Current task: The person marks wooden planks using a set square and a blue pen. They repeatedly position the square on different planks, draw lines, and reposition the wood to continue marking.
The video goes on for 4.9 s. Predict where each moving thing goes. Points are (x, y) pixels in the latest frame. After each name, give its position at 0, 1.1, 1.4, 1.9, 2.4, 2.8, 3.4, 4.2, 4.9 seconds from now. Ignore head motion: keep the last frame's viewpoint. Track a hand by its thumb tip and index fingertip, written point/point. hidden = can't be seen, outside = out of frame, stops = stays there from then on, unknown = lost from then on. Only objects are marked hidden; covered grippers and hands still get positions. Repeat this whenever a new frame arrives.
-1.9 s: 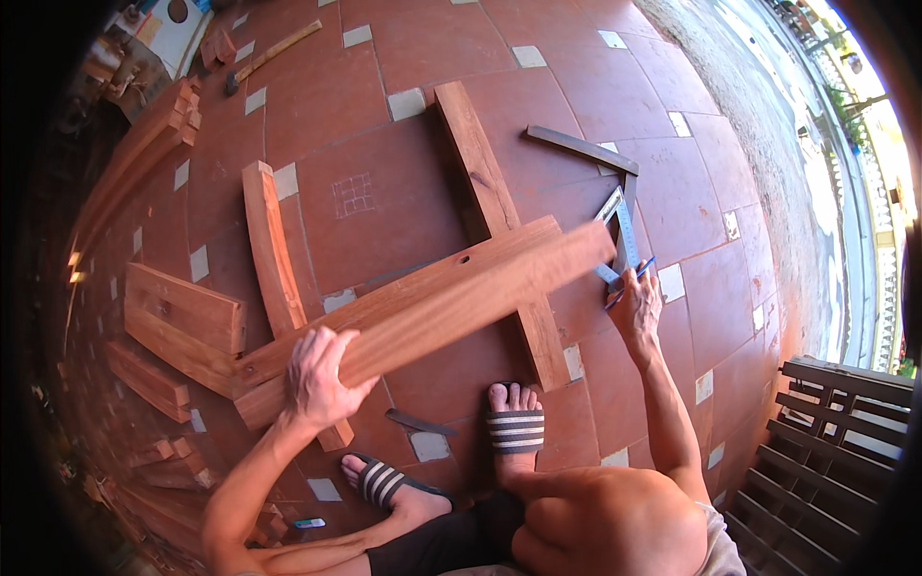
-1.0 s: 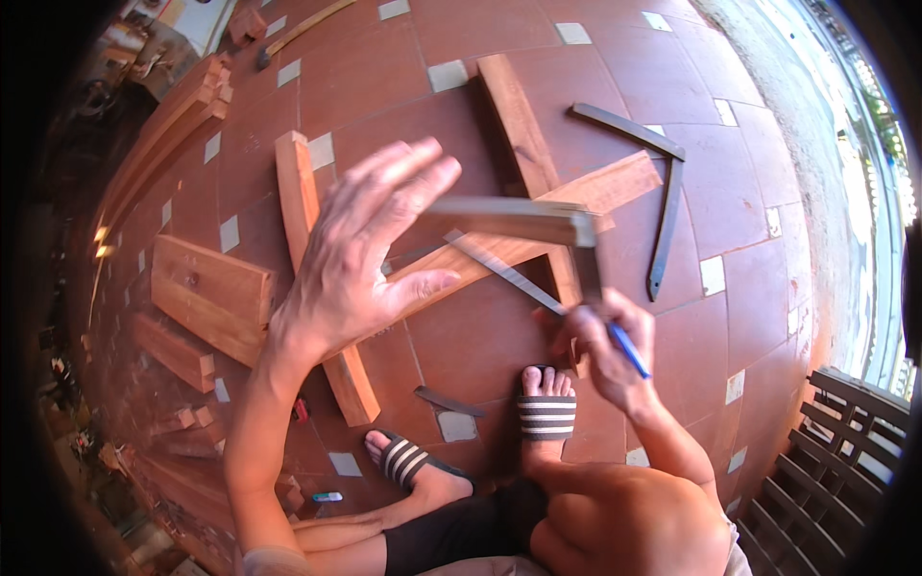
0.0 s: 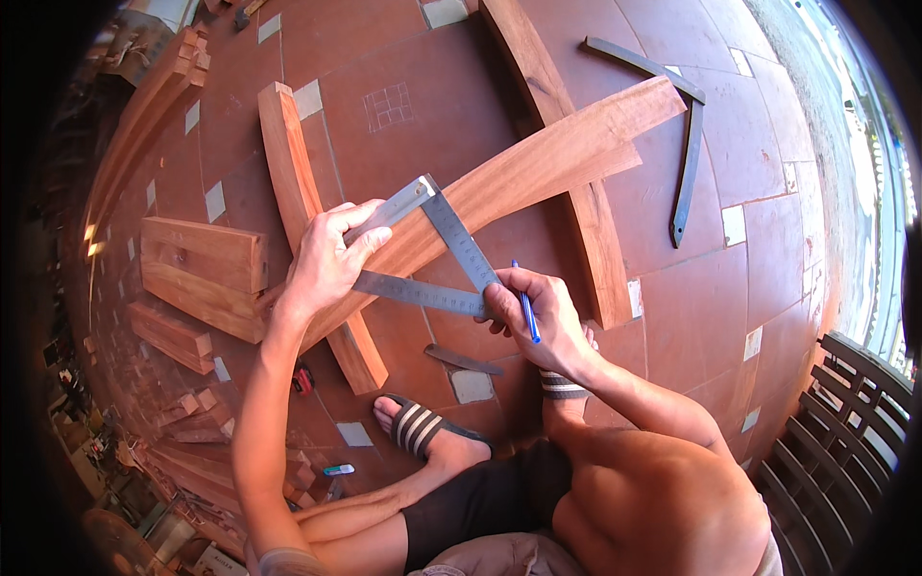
metal triangular set square: (422, 252) (431, 258) (431, 257) (431, 258) (431, 258) (440, 248) (446, 242) (448, 243) (369, 220)
blue pen: (526, 307) (513, 210) (504, 206) (530, 237) (522, 230) (567, 246) (586, 235) (523, 203) (664, 121)
left hand: (387, 231)/(383, 203) (392, 231)/(384, 204) (392, 232)/(386, 207) (391, 231)/(387, 203) (390, 232)/(387, 203) (398, 222)/(395, 194) (405, 219)/(403, 193) (406, 219)/(406, 191) (315, 205)/(326, 200)
right hand: (489, 285)/(482, 291) (476, 198)/(475, 194) (468, 196)/(467, 188) (493, 230)/(495, 225) (485, 227)/(489, 220) (536, 240)/(534, 234) (555, 226)/(553, 225) (495, 199)/(491, 189) (647, 159)/(640, 99)

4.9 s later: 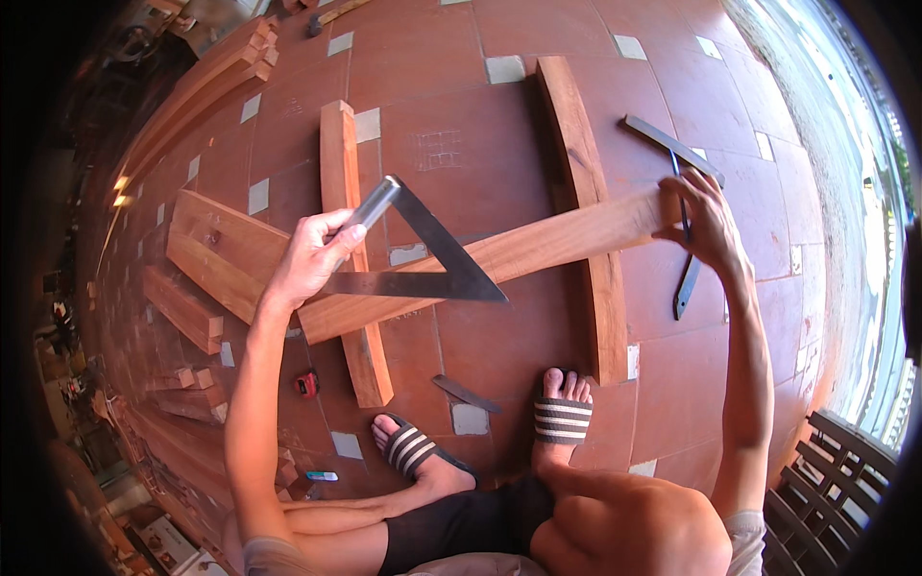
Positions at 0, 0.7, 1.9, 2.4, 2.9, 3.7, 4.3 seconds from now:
metal triangular set square: (411, 252) (494, 258) (550, 247) (550, 248) (555, 248) (555, 248) (562, 242)
blue pen: (681, 202) (609, 206) (693, 268) (654, 225) (635, 215) (636, 208) (692, 268)
long wooden plank with chalk marks: (493, 259) (455, 254) (473, 242) stops
left hand: (366, 228)/(374, 225) (464, 222)/(466, 201) (526, 214)/(524, 190) (524, 213)/(523, 189) (528, 213)/(528, 191) (524, 213)/(524, 191) (540, 207)/(539, 183)
right hand: (662, 235)/(664, 180) (605, 238)/(597, 191) (677, 259)/(683, 233) (644, 209)/(629, 204) (620, 205)/(610, 196) (625, 206)/(617, 196) (678, 256)/(669, 252)

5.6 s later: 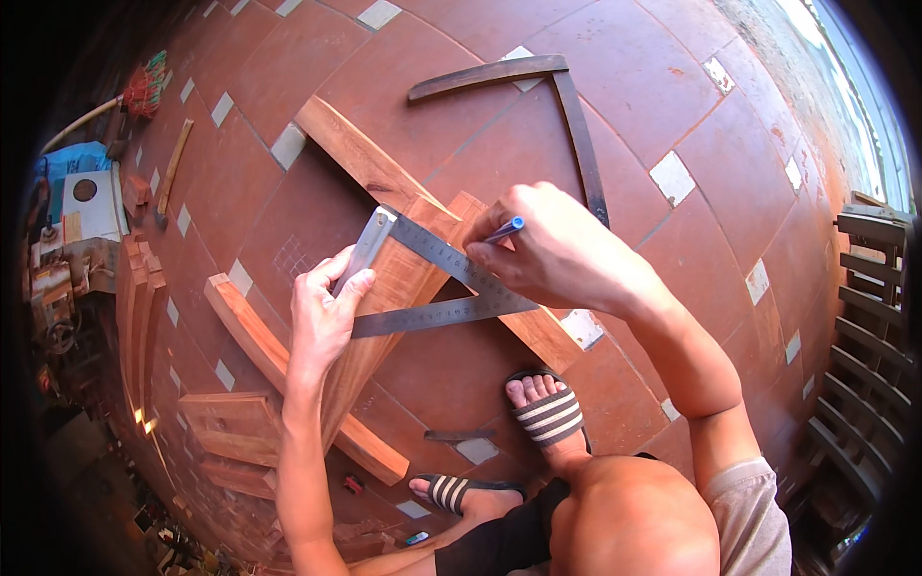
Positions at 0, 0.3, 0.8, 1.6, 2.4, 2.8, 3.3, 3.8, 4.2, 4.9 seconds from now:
metal triangular set square: (418, 281) (422, 268) (427, 263) (423, 263) (429, 409) (426, 412) (399, 385) (386, 330) (401, 316) (411, 310)
blue pen: (501, 232) (539, 210) (533, 201) (503, 223) (503, 382) (511, 383) (497, 362) (472, 330) (506, 318) (505, 253)
long wooden plank with chalk marks: (377, 307) (377, 307) (377, 307) (377, 307) (372, 315) (348, 304) (380, 322) stops
left hand: (372, 270)/(363, 243) (375, 256)/(367, 230) (379, 252)/(369, 227) (378, 255)/(371, 226) (347, 416)/(328, 354) (343, 395)/(292, 358) (315, 404)/(292, 361) (355, 324)/(343, 285) (364, 304)/(354, 272) (365, 300)/(354, 269)
right hand: (471, 244)/(471, 237) (504, 218)/(503, 213) (502, 206)/(497, 199) (480, 229)/(481, 216) (476, 378)/(487, 381) (479, 382)/(491, 382) (460, 358)/(473, 367) (442, 322)/(445, 321) (471, 314)/(472, 305) (458, 243)/(452, 238)

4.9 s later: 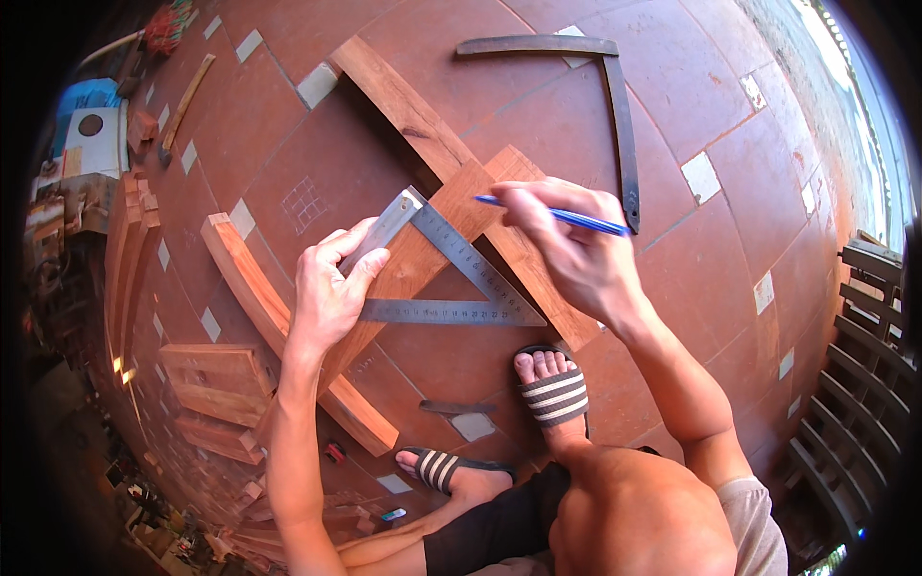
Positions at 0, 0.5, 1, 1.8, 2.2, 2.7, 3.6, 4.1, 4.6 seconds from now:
metal triangular set square: (432, 269) (434, 269) (443, 257) (464, 244) (463, 246) (470, 245) (364, 245) (223, 343) (188, 361)
blue pen: (555, 215) (503, 236) (594, 228) (608, 213) (611, 211) (555, 180) (508, 173) (436, 205) (394, 228)
long wooden plank with chalk marks: (382, 288) (382, 288) (382, 288) (382, 288) (382, 288) (382, 288) (377, 307) (353, 332) (340, 354)
left hand: (385, 252)/(375, 219) (385, 251)/(377, 219) (394, 237)/(387, 204) (419, 220)/(413, 188) (420, 222)/(412, 187) (419, 222)/(414, 187) (299, 245)/(307, 219) (196, 379)/(206, 365) (164, 410)/(173, 380)
right hand: (510, 197)/(499, 193) (469, 236)/(464, 225) (558, 220)/(553, 215) (572, 202)/(567, 198) (573, 198)/(566, 194) (518, 172)/(510, 170) (495, 236)/(460, 159) (472, 256)/(423, 224) (425, 292)/(359, 252)

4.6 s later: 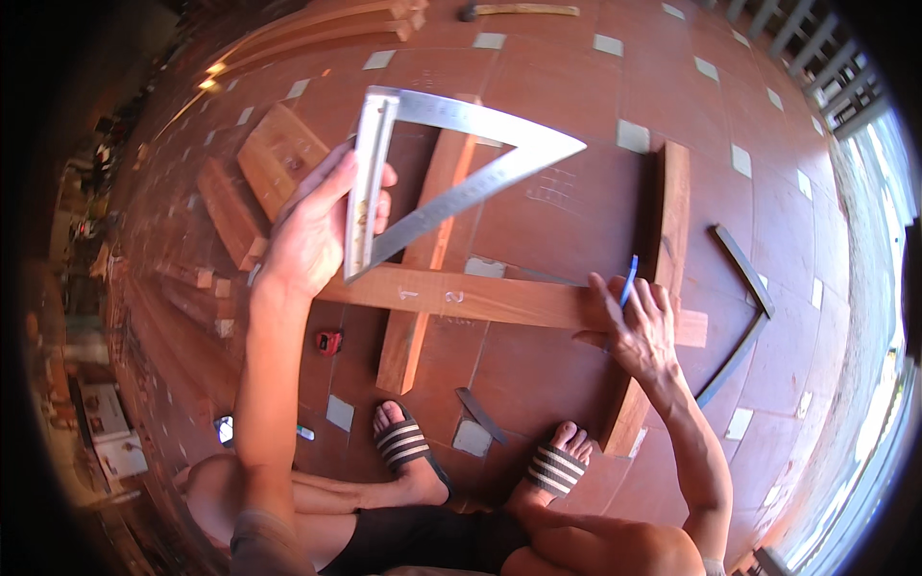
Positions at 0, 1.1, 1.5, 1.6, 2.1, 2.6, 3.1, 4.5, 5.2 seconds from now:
metal triangular set square: (439, 166) (596, 282) (580, 293) (579, 297) (576, 309) (578, 307) (576, 309) (599, 288) (589, 285)
blue pen: (628, 285) (724, 369) (694, 374) (682, 372) (674, 356) (672, 354) (674, 353) (665, 375) (694, 390)
long wooden plank with chalk marks: (464, 297) (542, 309) stops
left hand: (353, 153)/(388, 151) (565, 350)/(600, 327) (551, 363)/(590, 337) (555, 362)/(590, 340) (551, 375)/(584, 354) (557, 371)/(590, 353) (555, 377)/(587, 354) (568, 351)/(606, 325) (559, 353)/(593, 327)
right hand: (588, 333)/(600, 272) (714, 349)/(720, 326) (683, 358)/(686, 341) (666, 355)/(671, 341) (651, 339)/(657, 331) (647, 340)/(654, 328) (649, 340)/(655, 328) (646, 353)/(643, 351) (682, 366)/(676, 365)

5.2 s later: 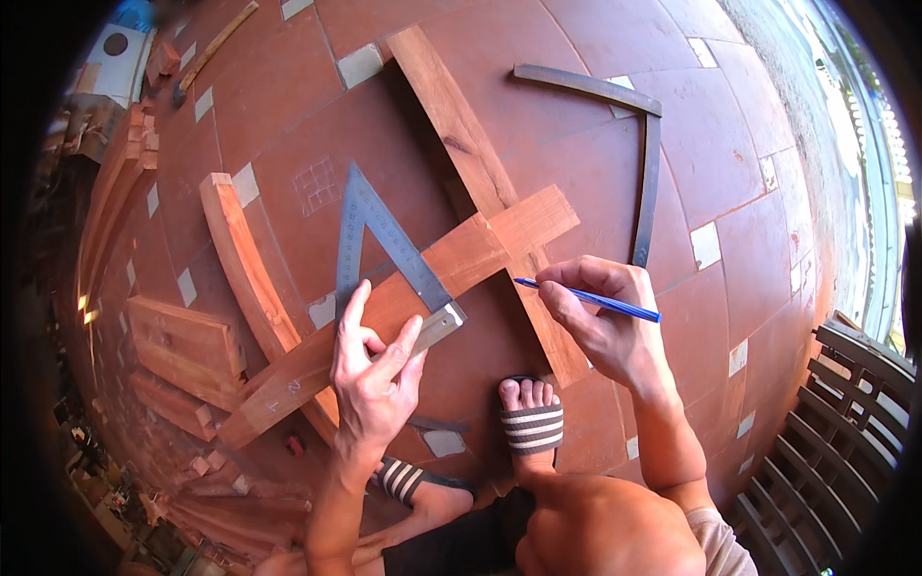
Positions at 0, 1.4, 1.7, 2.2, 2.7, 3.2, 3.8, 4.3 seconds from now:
metal triangular set square: (388, 271) (433, 259) (435, 267) (434, 271) (439, 265) (438, 244) (434, 238) (434, 235)
blue pen: (588, 298) (564, 272) (554, 268) (549, 266) (551, 264) (570, 301) (547, 240) (573, 289)
left hand: (416, 354)/(418, 313) (456, 346)/(466, 305) (458, 349)/(466, 310) (460, 354)/(466, 314) (462, 353)/(467, 312) (458, 338)/(468, 294) (462, 327)/(464, 285) (459, 318)/(466, 278)
right hand: (547, 285)/(546, 280) (521, 261)/(523, 248) (516, 262)/(516, 245) (513, 262)/(511, 242) (514, 260)/(512, 241) (531, 283)/(530, 276) (499, 228)/(502, 220) (529, 278)/(534, 269)

